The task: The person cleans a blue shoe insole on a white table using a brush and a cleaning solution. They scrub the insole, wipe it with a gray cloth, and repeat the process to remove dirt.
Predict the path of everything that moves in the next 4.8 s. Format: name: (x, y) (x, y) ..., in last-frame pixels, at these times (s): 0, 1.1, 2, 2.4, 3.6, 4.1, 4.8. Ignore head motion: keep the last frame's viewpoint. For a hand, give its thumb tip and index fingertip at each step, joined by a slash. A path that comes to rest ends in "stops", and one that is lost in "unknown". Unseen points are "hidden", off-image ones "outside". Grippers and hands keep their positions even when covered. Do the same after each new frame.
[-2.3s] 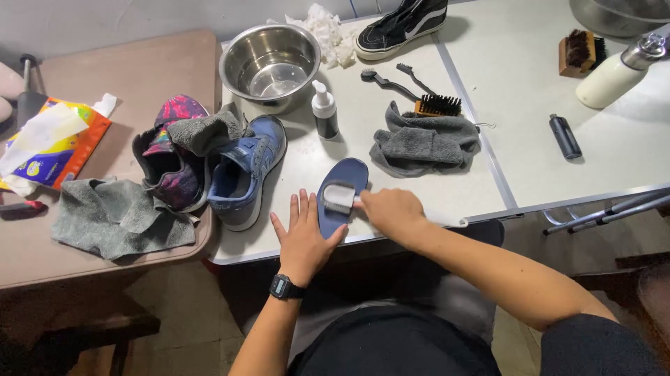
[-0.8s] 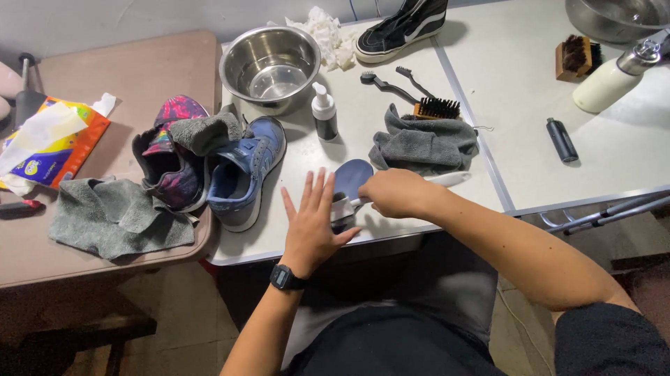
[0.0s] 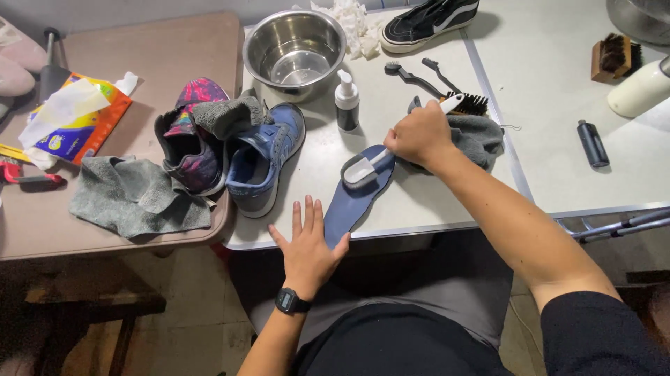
blue shoe insole: (354, 198) (354, 190) (358, 177) (359, 172) (360, 171) (362, 170) (358, 176)
white long-handled scrub brush: (403, 139) (411, 151) (417, 180) (396, 211) (411, 207) (406, 219) (403, 185)
left hand: (350, 234)/(319, 203) (350, 228)/(316, 200) (346, 249)/(343, 226) (339, 248)/(342, 225) (332, 251)/(342, 225) (331, 250)/(342, 226) (324, 245)/(340, 223)
right hand: (393, 130)/(406, 138) (395, 152)/(416, 156) (400, 195)/(409, 192) (389, 221)/(395, 215) (408, 212)/(408, 203) (397, 222)/(407, 227) (382, 138)/(389, 122)

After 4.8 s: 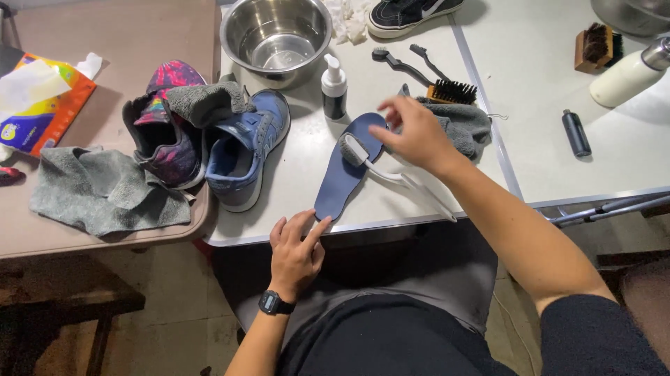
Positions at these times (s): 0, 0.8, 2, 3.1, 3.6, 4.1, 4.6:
white long-handled scrub brush: (396, 180) (396, 180) (396, 180) (395, 172) (320, 38) (313, 27) (399, 154)
dark foam pump bottle with white top: (334, 89) (361, 186) (368, 208) (381, 61) stops
left hand: (312, 241)/(329, 218) (317, 239)/(324, 216) (317, 239)/(324, 217) (323, 199)/(333, 186) (342, 185)/(337, 168) (340, 175)/(353, 161) (336, 167)/(336, 157)
right hand: (371, 129)/(378, 113) (340, 196)/(340, 170) (363, 226)/(329, 175) (397, 178)/(405, 176) (329, 43)/(324, 45) (313, 39)/(317, 29) (410, 169)/(399, 154)

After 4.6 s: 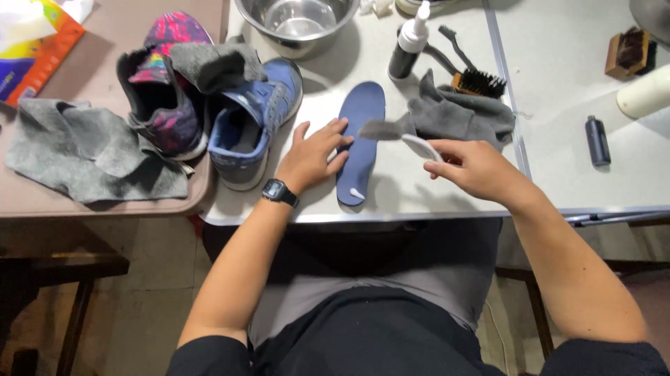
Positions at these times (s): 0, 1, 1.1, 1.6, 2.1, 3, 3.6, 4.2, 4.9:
white long-handled scrub brush: (425, 150) (411, 179) (428, 149) (429, 145) (428, 159) (426, 156) (430, 154) (431, 154) (421, 172)
right hand: (430, 167)/(419, 149) (405, 185)/(403, 180) (419, 152)/(424, 155) (424, 148)/(425, 150) (420, 166)/(421, 161) (416, 160)/(422, 157) (423, 159)/(427, 159) (419, 159)/(424, 161) (412, 177)/(413, 177)

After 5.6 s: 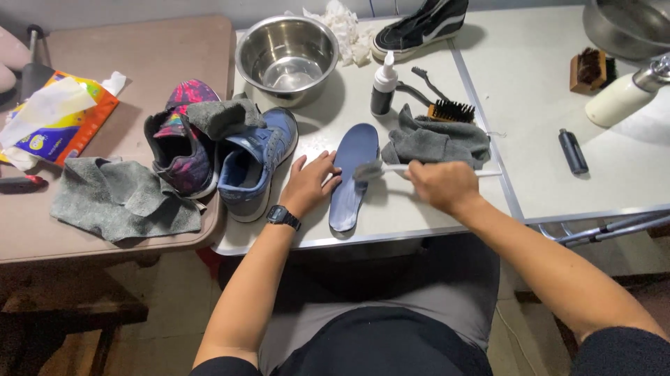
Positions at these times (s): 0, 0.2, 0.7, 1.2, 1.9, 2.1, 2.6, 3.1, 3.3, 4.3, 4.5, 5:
white long-handled scrub brush: (425, 171) (426, 168) (413, 161) (407, 159) (416, 156) (388, 193) (406, 159) (402, 166) (393, 186) (397, 213) (403, 195) (392, 194)
left hand: (342, 177)/(338, 172) (342, 176)/(339, 160) (338, 177)/(333, 140) (339, 178)/(331, 143) (357, 219)/(323, 192) (344, 216)/(322, 201) (344, 214)/(319, 192) (344, 213)/(318, 197) (347, 214)/(315, 203) (338, 225)/(316, 209) stops
right hand: (411, 175)/(419, 177) (413, 170)/(422, 171) (400, 167)/(409, 172) (391, 163)/(403, 166) (402, 155)/(414, 160) (378, 197)/(385, 198) (391, 161)/(399, 165) (393, 173)/(396, 174) (385, 191)/(388, 193) (385, 213)/(393, 216) (392, 195)/(400, 198) (383, 198)/(383, 196)

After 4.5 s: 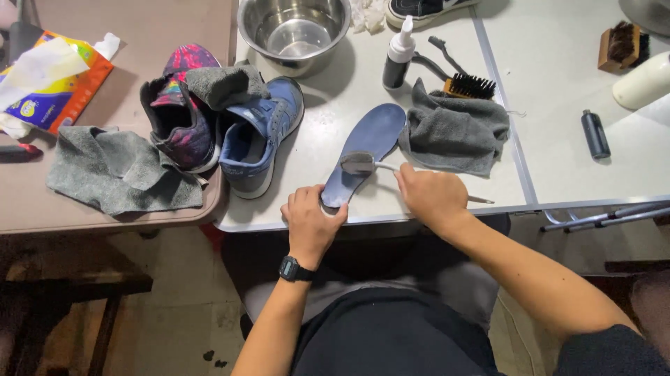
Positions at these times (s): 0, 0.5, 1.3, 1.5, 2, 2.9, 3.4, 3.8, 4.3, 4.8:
blue shoe insole: (362, 154) (363, 155) (353, 175) (352, 174) (356, 167) (355, 169) (357, 161) (354, 164) stops
white long-handled scrub brush: (415, 178) (403, 176) (452, 132) (431, 148) (406, 177) (433, 158) (390, 175) (399, 154) (400, 166) (425, 159)
left hand: (345, 206)/(323, 189) (343, 209)/(324, 188) (338, 220)/(311, 201) (346, 220)/(308, 181) (355, 195)/(329, 174) stops
right hand: (403, 177)/(412, 181) (393, 180)/(393, 178) (445, 130)/(446, 134) (427, 147)/(429, 150) (393, 174)/(405, 184) (419, 146)/(430, 158) (374, 171)/(386, 182) (382, 145)/(393, 160) (385, 163)/(397, 172) (413, 151)/(422, 164)

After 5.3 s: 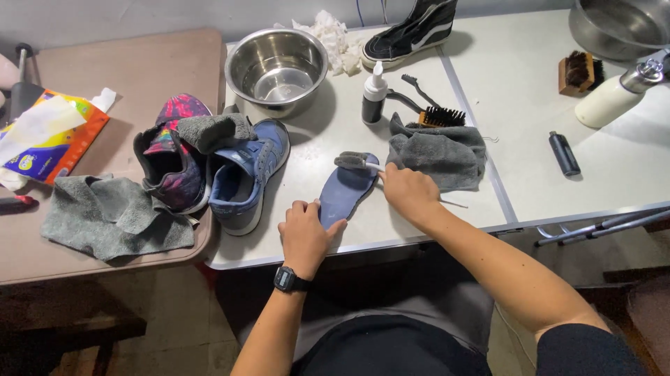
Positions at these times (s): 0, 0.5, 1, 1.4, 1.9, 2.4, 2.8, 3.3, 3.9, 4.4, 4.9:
white long-handled scrub brush: (398, 176) (397, 180) (400, 174) (403, 171) (411, 185) (411, 189) (409, 193) (411, 193) stops
left hand: (344, 220)/(315, 206) (344, 219)/(316, 205) (344, 219)/(316, 205) (344, 220)/(316, 204) (344, 220)/(317, 207) (342, 219)/(314, 205) (341, 220)/(313, 206) (314, 199)/(301, 189) (312, 214)/(291, 185) (331, 258)/(300, 206) (345, 258)/(309, 200)
right hand: (385, 171)/(395, 180) (382, 178)/(394, 186) (387, 168)/(398, 176) (387, 167)/(399, 173) (397, 180)/(407, 190) (401, 190)/(413, 196) (403, 193)/(414, 203) (407, 195)/(415, 202) stops

